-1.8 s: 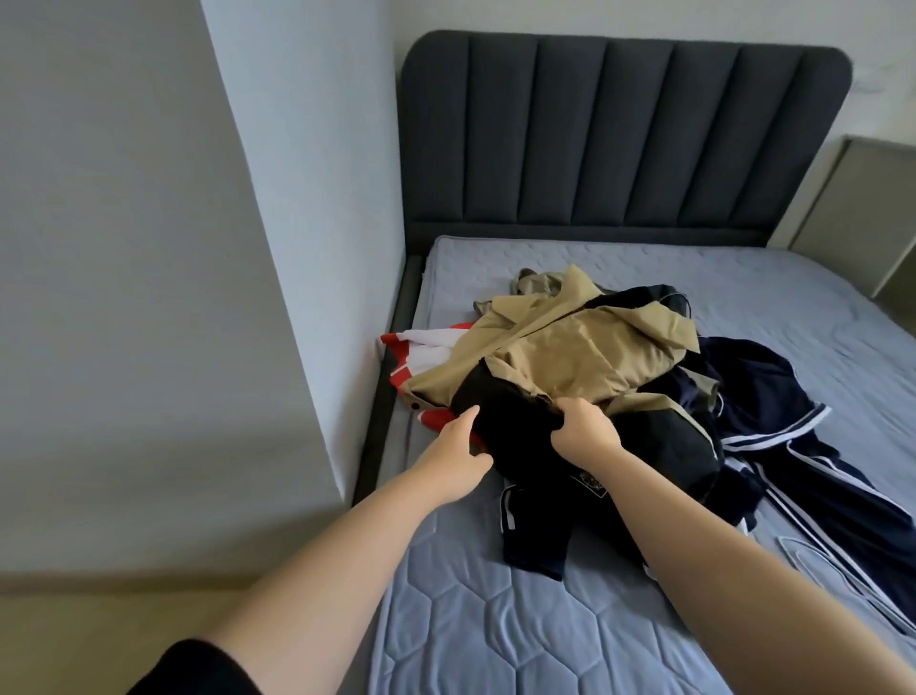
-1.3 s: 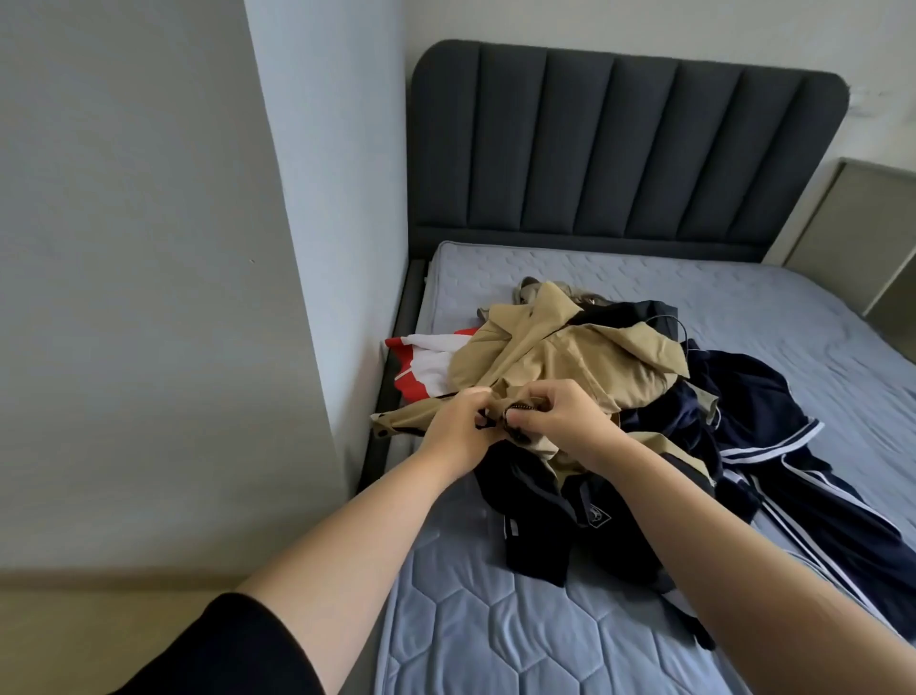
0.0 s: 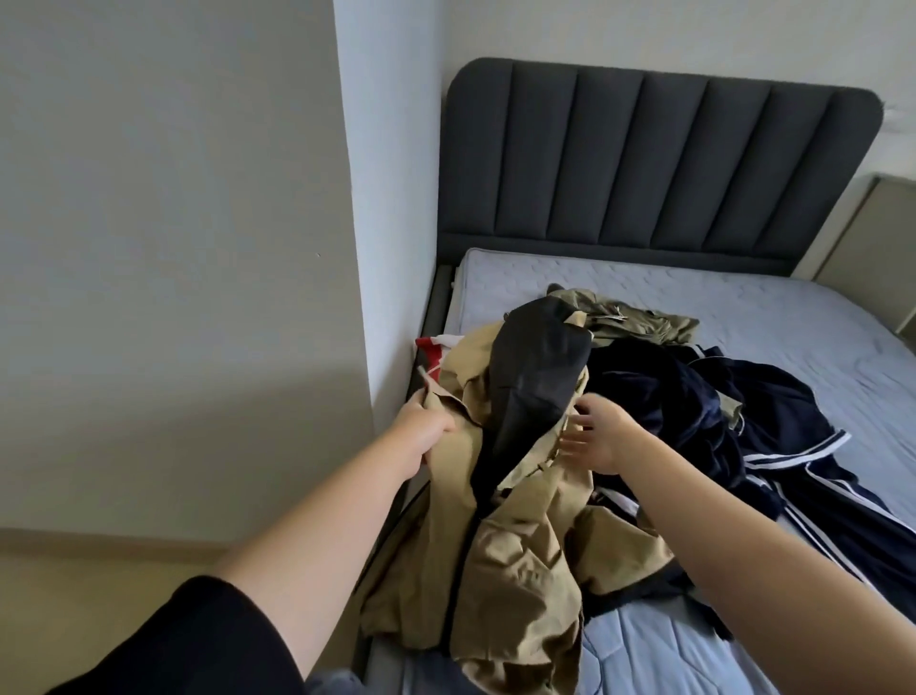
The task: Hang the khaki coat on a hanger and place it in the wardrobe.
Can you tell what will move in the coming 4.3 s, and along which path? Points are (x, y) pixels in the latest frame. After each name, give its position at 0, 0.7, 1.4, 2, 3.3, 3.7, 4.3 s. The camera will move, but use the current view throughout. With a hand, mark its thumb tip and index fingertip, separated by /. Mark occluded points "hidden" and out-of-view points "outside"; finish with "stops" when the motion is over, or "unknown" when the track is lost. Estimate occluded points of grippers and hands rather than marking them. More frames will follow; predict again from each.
khaki and black coat: (508, 502) (468, 518) (227, 516) outside outside outside outside
left hand: (455, 427)/(437, 393) (397, 416)/(419, 384) (103, 314)/(100, 293) outside outside outside outside
right hand: (561, 410)/(561, 423) (446, 379)/(432, 355) (166, 243)/(154, 259) outside outside outside outside

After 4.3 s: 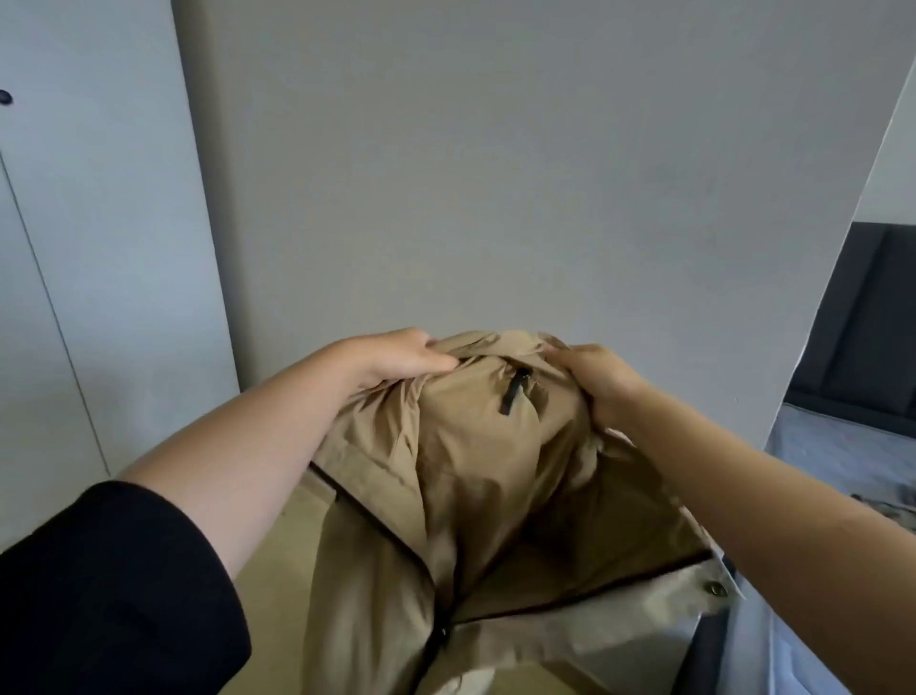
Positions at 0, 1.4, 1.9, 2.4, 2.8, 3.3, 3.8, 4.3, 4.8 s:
khaki and black coat: (479, 523) (524, 531) (496, 535) (474, 527) (492, 541) (498, 544) (541, 527) (544, 520) (500, 516)
left hand: (459, 364)/(452, 366) (539, 373)/(540, 371) (477, 304)/(478, 333) (453, 281)/(479, 316) (473, 295)/(491, 334) (452, 399)/(461, 377) (494, 399)/(472, 383) (463, 395)/(477, 374) (424, 367)/(436, 350)
right hand: (537, 353)/(531, 370) (566, 337)/(562, 368) (604, 418)/(592, 431) (567, 435)/(559, 454) (586, 407)/(582, 400) (600, 383)/(594, 377) (617, 339)/(608, 324) (631, 326)/(621, 313) (646, 366)/(632, 347)

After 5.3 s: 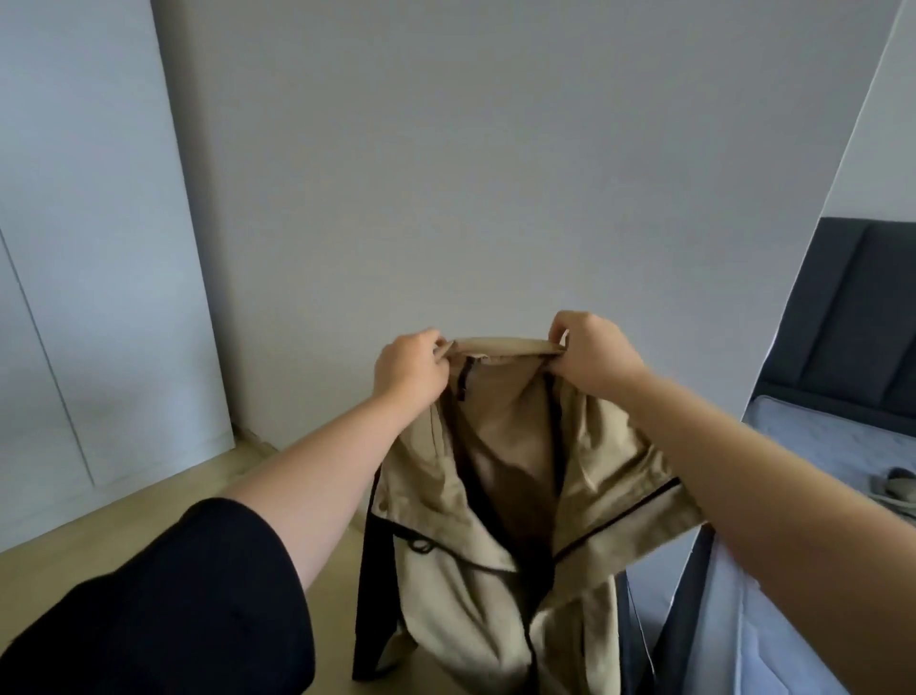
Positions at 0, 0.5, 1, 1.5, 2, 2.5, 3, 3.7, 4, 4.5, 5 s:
khaki and black coat: (508, 530) (470, 495) (491, 512) (608, 458) (884, 520) outside outside outside outside stops
left hand: (436, 357)/(444, 353) (433, 286)/(446, 268) (447, 356)/(451, 377) (585, 220)/(572, 188) outside outside/(873, 485) outside outside outside outside outside
right hand: (548, 363)/(551, 348) (609, 313)/(603, 298) (594, 357)/(575, 378) (872, 231)/(908, 200) outside outside outside outside outside outside outside

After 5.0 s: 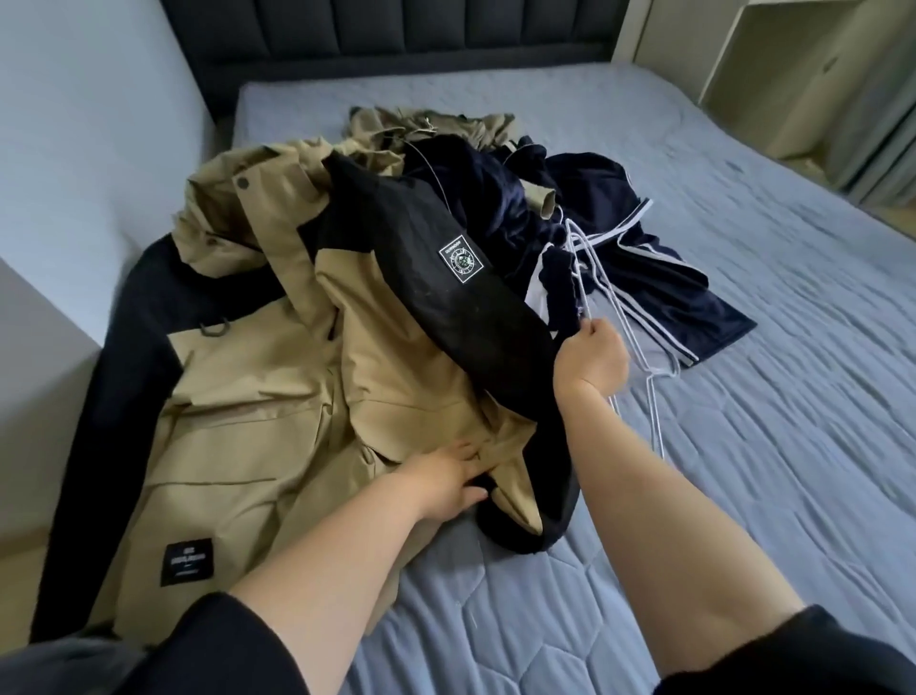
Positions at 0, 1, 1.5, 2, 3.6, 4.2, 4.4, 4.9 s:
khaki and black coat: (315, 380) (315, 380) (315, 380) (315, 380) (315, 380) (315, 380) (315, 380) (338, 350)
white wire hanger: (618, 322) (511, 366) (389, 409) (344, 414) (347, 407) (313, 275) (301, 225) (312, 188)
white wire hanger: (615, 332) (509, 379) (392, 426) (384, 423) (562, 336) (554, 301) stops
left hand: (486, 485)/(499, 448) (344, 400)/(357, 400) (269, 446)/(256, 400) (278, 444)/(278, 441) (253, 393)/(270, 407) (224, 290)/(234, 306) (234, 263)/(247, 269) (218, 234)/(217, 247)
right hand: (595, 331)/(580, 338) (454, 368)/(438, 325) (330, 432)/(338, 430) (380, 378)/(393, 362) (543, 332)/(529, 343) (321, 238)/(341, 246) (304, 172)/(330, 204) (304, 180)/(311, 201)

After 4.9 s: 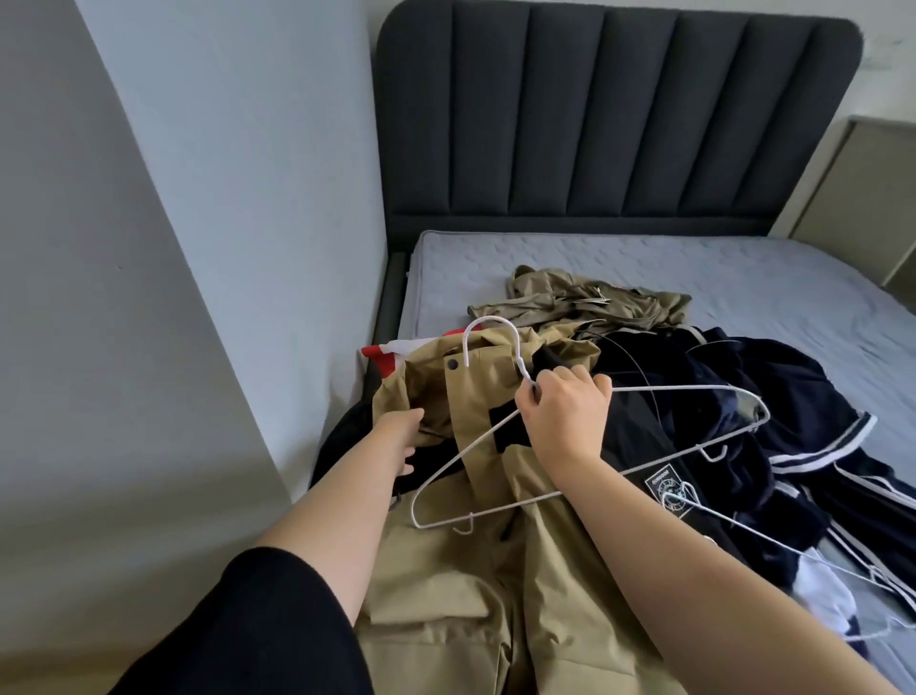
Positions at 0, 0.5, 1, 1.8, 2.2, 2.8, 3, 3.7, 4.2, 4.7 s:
khaki and black coat: (501, 545) (498, 559) (496, 626) (335, 677) (341, 678) (363, 655) (354, 667) (360, 693) outside outside
white wire hanger: (572, 430) (595, 415) (557, 467) (350, 444) (246, 418) (203, 400) (186, 409) (169, 480) (197, 487) (119, 508)
left hand: (424, 412)/(411, 417) (385, 432)/(380, 420) (405, 431)/(435, 398) (254, 454)/(199, 299) (94, 397)/(137, 379) (42, 398)/(96, 379) (32, 407)/(63, 415) outside/(17, 448) (122, 450)/(152, 450) outside
right hand: (533, 390)/(542, 417) (603, 346)/(592, 380) (512, 358)/(517, 405) (304, 278)/(310, 349) (333, 240)/(319, 288) (414, 421)/(452, 422) (440, 413)/(441, 421) (531, 368)/(537, 386) (157, 377)/(169, 436) (196, 376)/(255, 416)

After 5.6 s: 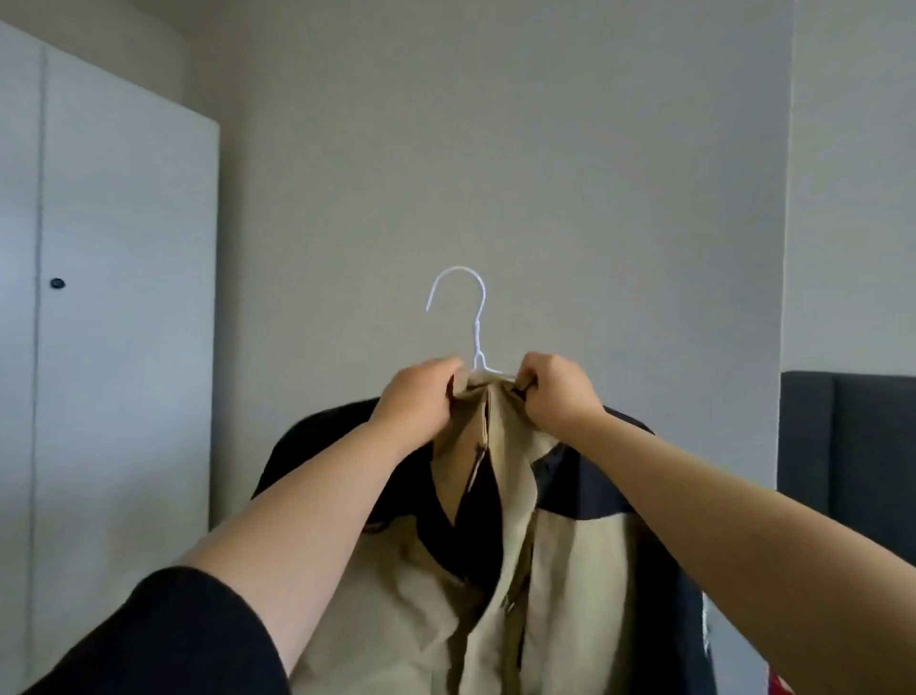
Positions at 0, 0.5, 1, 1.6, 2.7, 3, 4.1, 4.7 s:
khaki and black coat: (494, 559) (433, 637) (453, 641) (489, 676) outside outside outside outside
white wire hanger: (479, 423) (459, 481) (449, 484) (496, 524) (526, 535) (551, 566) (573, 590) (568, 611)
left hand: (440, 383)/(456, 388) (384, 443)/(377, 459) (364, 457)/(365, 472) (412, 470)/(424, 476) (467, 476)/(450, 505) (480, 488)/(465, 518) (505, 510)/(504, 528) (537, 566)/(512, 560)
right hand: (543, 382)/(525, 380) (525, 400)/(531, 421) (507, 546)/(501, 549) (534, 491)/(557, 514) (575, 482)/(582, 511) (570, 483)/(607, 514) (587, 519)/(643, 549) (592, 524)/(598, 567)

